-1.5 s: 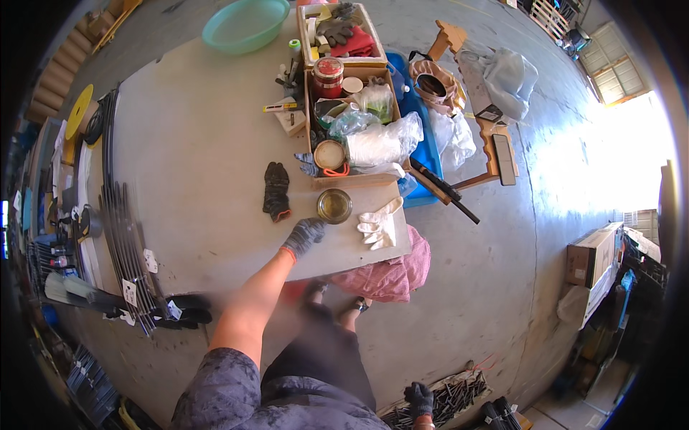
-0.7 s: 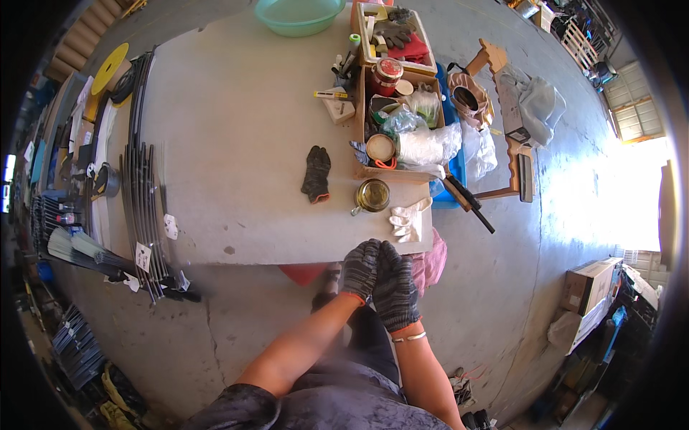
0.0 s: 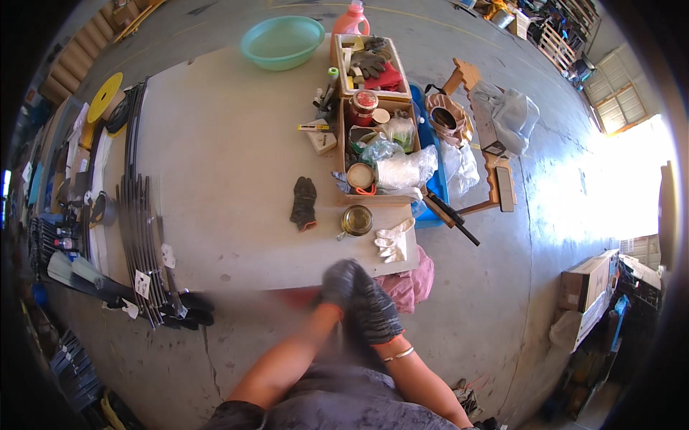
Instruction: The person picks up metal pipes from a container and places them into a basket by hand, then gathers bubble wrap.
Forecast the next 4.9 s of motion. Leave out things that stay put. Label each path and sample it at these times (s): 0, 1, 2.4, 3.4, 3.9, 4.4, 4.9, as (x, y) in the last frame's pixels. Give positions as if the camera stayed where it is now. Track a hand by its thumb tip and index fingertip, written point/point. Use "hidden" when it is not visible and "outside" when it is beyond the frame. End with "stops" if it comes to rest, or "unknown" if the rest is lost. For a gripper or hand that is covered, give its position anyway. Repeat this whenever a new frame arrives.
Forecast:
small plastic bag with green contents: (401, 131) (396, 135) (270, 226) stops
clear plastic bag with green print: hidden hidden (398, 139) (326, 259) (291, 281) (302, 247) (299, 256)
grey knit glove with orange cuff: (375, 310) (290, 327) (286, 248) (334, 314) (283, 315) (256, 292) (291, 297)
left hand: (351, 261)/(355, 267) (274, 325)/(278, 332) (267, 234)/(275, 231) (325, 279)/(315, 257) (287, 294)/(276, 283) (296, 276)/(280, 262) (285, 251)/(281, 250)
right hand: (355, 295)/(356, 269) (404, 151)/(390, 128) (405, 137)/(401, 138) (350, 242)/(348, 232) (309, 277)/(304, 262) (327, 257)/(326, 248) (327, 275)/(321, 275)

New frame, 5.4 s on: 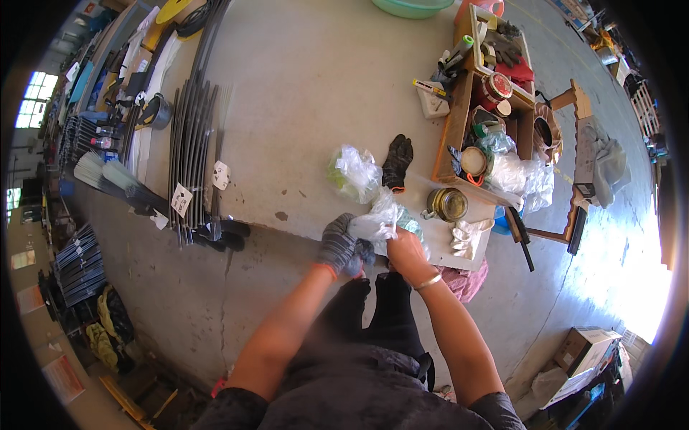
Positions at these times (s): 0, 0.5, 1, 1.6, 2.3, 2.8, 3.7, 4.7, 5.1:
clear plastic bag with green print: (385, 223) (383, 226) (379, 229) (391, 227) (398, 230) (397, 233) (379, 289) (363, 257) (337, 274)
grey knit glove with orange cuff: (362, 256) hidden hidden hidden hidden hidden hidden (370, 304) hidden
left hand: (361, 230)/(361, 225) (348, 231)/(350, 227) (341, 233)/(343, 229) (366, 221)/(368, 220) (363, 228)/(365, 226) (362, 233)/(364, 229) (391, 287)/(393, 270) (355, 269)/(345, 267) (329, 284)/(322, 286)
right hand: (394, 242)/(388, 231) (391, 218)/(388, 220) (382, 220)/(387, 223) (411, 227)/(412, 226) (459, 208)/(460, 197) (463, 241)/(466, 215) (385, 290)/(377, 277) (454, 230)/(451, 225) (461, 187)/(465, 184)

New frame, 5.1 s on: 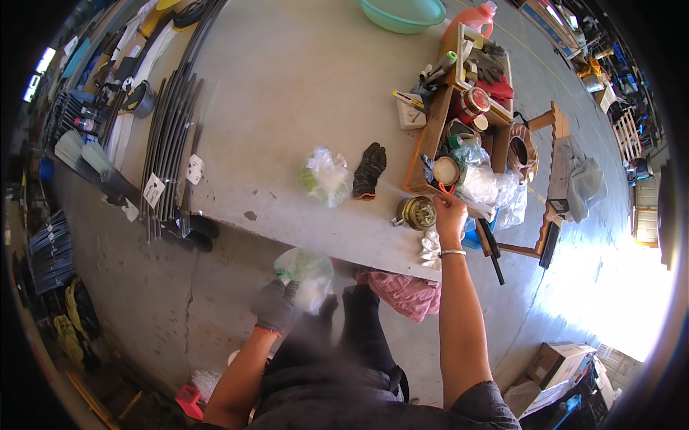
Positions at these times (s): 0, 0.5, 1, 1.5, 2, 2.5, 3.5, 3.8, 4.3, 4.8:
small plastic bag with green contents: (326, 177) (326, 177) (326, 177) (326, 177) (332, 185) (446, 189) hidden hidden hidden hidden
clear plastic bag with green print: (305, 276) (279, 261) (319, 238) (506, 212) (465, 221) (472, 225) (487, 148) (484, 148) (487, 139) (492, 142)
grey knit glove with orange cuff: hidden hidden hidden (336, 235) (319, 223) (395, 223) (324, 315) stops
left hand: (295, 286)/(289, 288) (272, 267)/(267, 270) (327, 266)/(335, 247) (329, 222)/(311, 191) (332, 188)/(322, 185) (394, 208)/(392, 142) (329, 296)/(319, 278) (321, 296)/(316, 280) (332, 290)/(329, 280) (323, 306)/(321, 290)
right hand: (435, 199)/(440, 196) (436, 221)/(432, 226) (336, 283)/(329, 238) (519, 218)/(522, 209) (478, 230)/(478, 214) (475, 209)/(470, 204) (496, 156)/(498, 142) (496, 154)/(496, 135) (483, 165)/(482, 160) (504, 152)/(505, 141)

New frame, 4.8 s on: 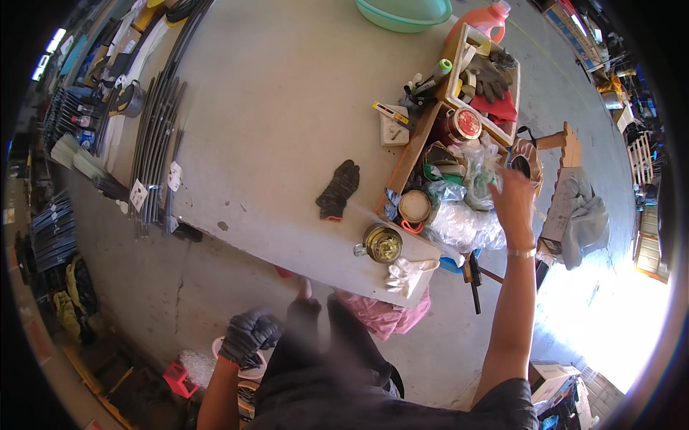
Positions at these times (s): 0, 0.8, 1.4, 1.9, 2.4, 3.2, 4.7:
glass mug with handle: (382, 243) (382, 243) (382, 243) (382, 243) (385, 240) (384, 245) (341, 231)
round red lid: (415, 206) (412, 312) (374, 302) (389, 251) (386, 250) (383, 255) (347, 235)
left hand: (273, 326)/(273, 310) (275, 327)/(271, 322) (271, 321)/(269, 314) (357, 261)/(357, 243) (381, 257)/(379, 255) (378, 261)/(376, 256) (326, 246)/(327, 251)
right hand: (495, 188)/(499, 174) (425, 307)/(424, 296) (404, 304)/(398, 275) (387, 265)/(396, 234) (391, 266)/(391, 233) (388, 271)/(390, 238) (407, 278)/(410, 268)

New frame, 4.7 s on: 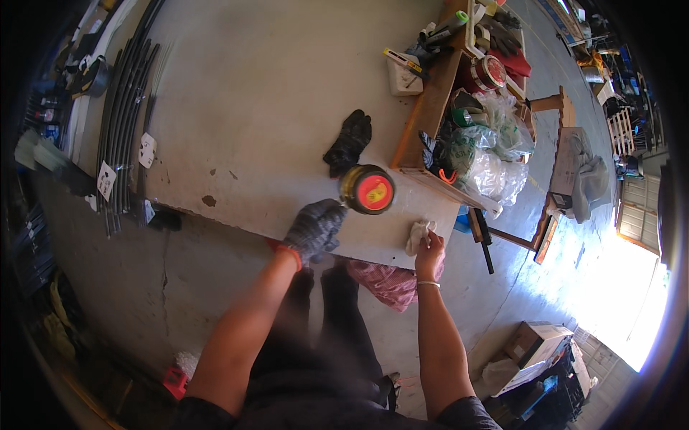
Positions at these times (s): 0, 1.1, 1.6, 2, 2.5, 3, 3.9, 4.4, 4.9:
glass mug with handle: (364, 189) (318, 200) (354, 201) (412, 206) (424, 205) (424, 205) hidden hidden hidden
round red lid: (374, 192) (322, 201) (364, 203) (426, 211) (439, 209) (439, 209) hidden hidden hidden
white work glove: (420, 235) (360, 220) (393, 197) (411, 257) (402, 252) (307, 233) hidden hidden hidden
grey knit glove with orange cuff: hidden (284, 260) (311, 255) hidden hidden hidden (129, 391) (120, 403) (148, 421)
left hand: (345, 209)/(344, 217) (294, 220)/(291, 232) (327, 219)/(327, 227) (392, 215)/(387, 224) (385, 226)/(380, 216) (243, 352)/(237, 344) (139, 404)/(138, 400) (133, 411)/(135, 410) (151, 424)/(151, 422)
right hand: (423, 243)/(425, 232) (354, 230)/(351, 209) (380, 215)/(374, 201) (405, 265)/(406, 248) (400, 256)/(403, 245) (317, 237)/(302, 228) (114, 379)/(119, 380) (112, 400)/(114, 401) (141, 417)/(144, 420)

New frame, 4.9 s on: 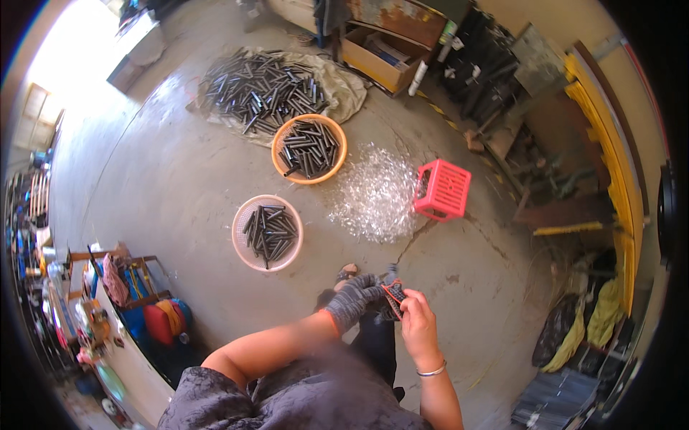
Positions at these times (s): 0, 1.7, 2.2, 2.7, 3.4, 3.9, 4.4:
grey knit glove with orange cuff: (392, 295) (328, 150) hidden hidden hidden hidden hidden
left hand: (388, 289)/(390, 286) (378, 161)/(368, 149) (413, 122)/(401, 119) (465, 236)/(460, 239) (451, 213)/(449, 214) (331, 174)/(330, 175) (324, 173)/(324, 174)
right hand: (410, 308)/(406, 301) (317, 118)/(291, 138) (370, 150)/(357, 151) (475, 138)/(476, 139) (453, 138)/(455, 146) (369, 167)/(365, 168) (374, 156)/(371, 155)

